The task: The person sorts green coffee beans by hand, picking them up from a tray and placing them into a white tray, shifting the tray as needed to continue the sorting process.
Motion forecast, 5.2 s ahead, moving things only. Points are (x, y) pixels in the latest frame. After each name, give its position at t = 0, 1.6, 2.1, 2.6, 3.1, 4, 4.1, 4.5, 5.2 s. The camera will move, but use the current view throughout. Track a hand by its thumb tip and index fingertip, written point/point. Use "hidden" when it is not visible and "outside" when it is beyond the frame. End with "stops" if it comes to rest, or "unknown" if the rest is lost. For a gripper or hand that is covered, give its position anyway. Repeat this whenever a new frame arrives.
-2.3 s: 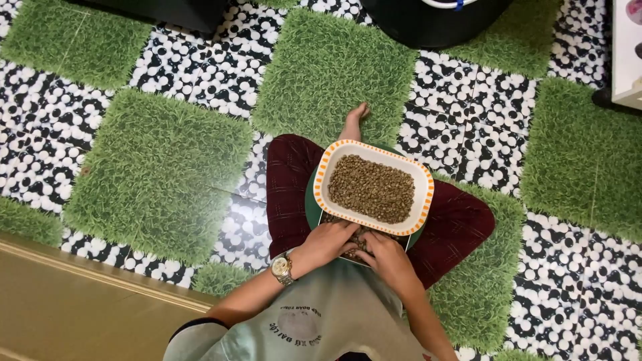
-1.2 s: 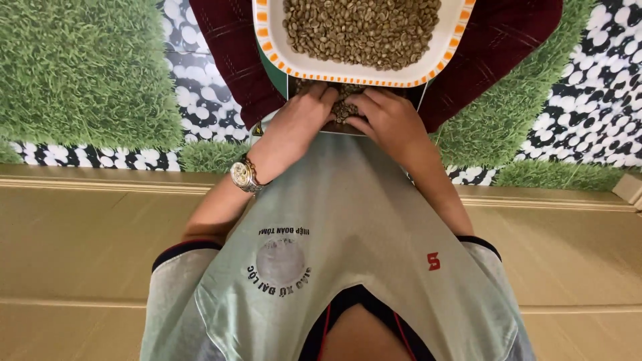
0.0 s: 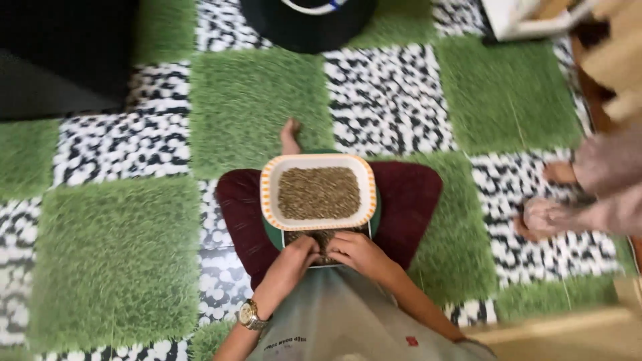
pile of green coffee beans: (323, 246) (310, 251) (310, 251) (319, 246) (327, 243) (327, 248) stops
left hand: (316, 259)/(313, 255) outside/(154, 350) unknown
right hand: (331, 257)/(330, 254) (331, 219)/(332, 223) (327, 224)/(329, 227) (336, 257)/(336, 253) (340, 252)/(343, 238) (330, 245)/(333, 238) (330, 245)/(333, 240) (330, 243)/(335, 242) (328, 240)/(333, 243)

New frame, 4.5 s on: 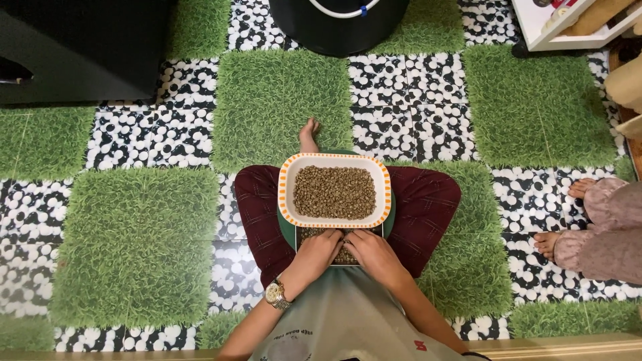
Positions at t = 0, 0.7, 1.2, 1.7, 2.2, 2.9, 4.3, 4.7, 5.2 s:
left hand: (339, 243)/(340, 237) (337, 243)/(339, 238) (338, 243)/(341, 241) (339, 244)/(342, 242) (339, 244)/(344, 242) (341, 243)/(340, 246) (326, 217)/(322, 220) (315, 201)/(312, 203) (316, 204)/(313, 200)
right hand: (346, 245)/(350, 245) (344, 242)/(349, 245) (345, 240)/(348, 245) (345, 240)/(348, 245) (344, 241)/(349, 244) (347, 241)/(349, 244) (344, 215)/(340, 214) (351, 204)/(347, 199) (353, 211)/(351, 206)

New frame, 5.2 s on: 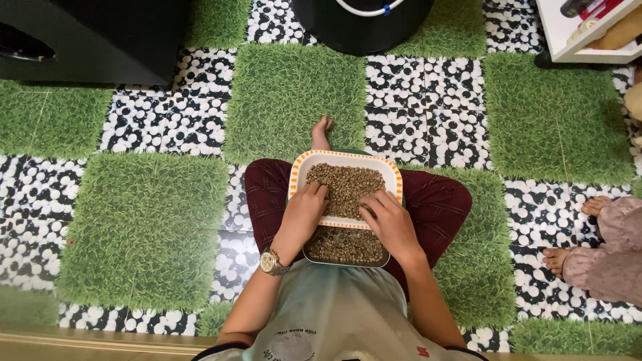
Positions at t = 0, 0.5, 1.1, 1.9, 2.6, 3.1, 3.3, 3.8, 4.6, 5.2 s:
left hand: (326, 200)/(323, 195) (337, 221)/(330, 221) (325, 244)/(326, 237) (320, 242)/(330, 237) (323, 245)/(334, 237) (334, 244)/(336, 239) (334, 245)/(334, 243) (332, 212)/(330, 211) (350, 236)/(344, 236) (340, 249)/(340, 236)
right hand: (363, 209)/(361, 203) (351, 250)/(352, 234) (346, 248)/(348, 239) (346, 247)/(349, 243) (347, 247)/(349, 246) (348, 247)/(348, 244) (349, 248)/(349, 245) (357, 219)/(360, 219) (358, 249)/(364, 234) (350, 245)/(351, 237)

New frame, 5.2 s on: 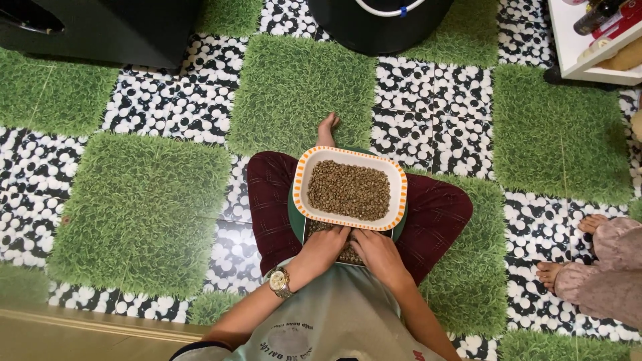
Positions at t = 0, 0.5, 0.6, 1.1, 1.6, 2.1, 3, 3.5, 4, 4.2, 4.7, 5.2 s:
left hand: (343, 244)/(344, 232) (345, 243)/(348, 229) (345, 242)/(348, 228) (343, 242)/(350, 233) (345, 245)/(345, 237) (346, 241)/(345, 239) (347, 241)/(344, 245) (348, 241)/(341, 247) (347, 245)/(342, 248) (348, 247)/(343, 248) (358, 231)/(354, 233) (345, 198)/(343, 196)
right hand: (354, 242)/(355, 233) (355, 243)/(358, 239) (355, 244)/(358, 240) (356, 244)/(358, 235) (356, 243)/(357, 241) (358, 244)/(360, 236) (356, 246)/(358, 245) (356, 243)/(354, 243) (355, 245)/(352, 244) (356, 246)/(353, 245) (362, 230)/(359, 228) (375, 207)/(373, 204)

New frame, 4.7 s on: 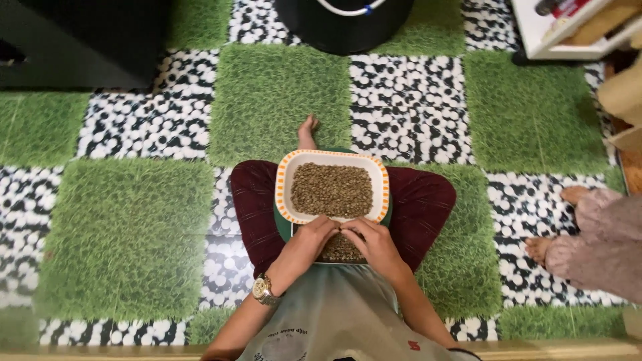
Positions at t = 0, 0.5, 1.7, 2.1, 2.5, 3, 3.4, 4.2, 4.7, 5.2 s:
pile of green coffee beans: (340, 249) (340, 244) (340, 244) (340, 232) (339, 233) (343, 235) (345, 239) (344, 242) (342, 240) (337, 244)
left hand: (339, 231)/(336, 234) (325, 200)/(323, 198) (327, 212)/(327, 215) (318, 237)/(316, 234) (323, 236)/(321, 229) (340, 238)/(340, 231) (339, 236)/(340, 227) (339, 237)/(341, 223) (339, 233)/(338, 228) (334, 242)/(332, 239)
right hand: (344, 230)/(341, 228) (355, 206)/(352, 204) (353, 201)/(354, 200) (357, 243)/(359, 240) (351, 245)/(352, 236) (352, 239)/(354, 235) (350, 236)/(353, 232) (346, 241)/(348, 234) (344, 234)/(349, 233) (348, 238)/(350, 234)

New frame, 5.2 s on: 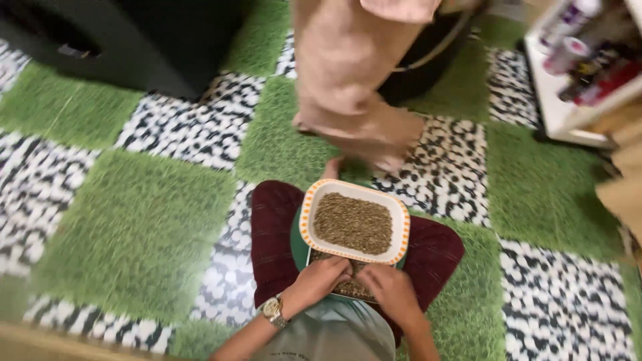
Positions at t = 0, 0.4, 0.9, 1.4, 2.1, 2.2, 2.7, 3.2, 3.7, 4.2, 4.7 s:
left hand: (347, 278)/(346, 275) (351, 267)/(352, 263) (346, 282)/(338, 278) (337, 269)/(337, 260) (343, 273)/(339, 251) (346, 271)/(340, 251) (339, 275)/(348, 257) (343, 278)/(342, 275) (343, 270)/(339, 275) (346, 282)/(348, 278) (344, 256)/(351, 254)
right hand: (362, 277)/(364, 274) (370, 247)/(378, 250) (358, 292)/(362, 275) (351, 280)/(362, 263) (345, 287)/(366, 256) (345, 284)/(364, 255) (348, 284)/(356, 262) (353, 284)/(352, 278) (360, 273)/(354, 271) (356, 283)/(358, 279) (373, 254)/(371, 254)

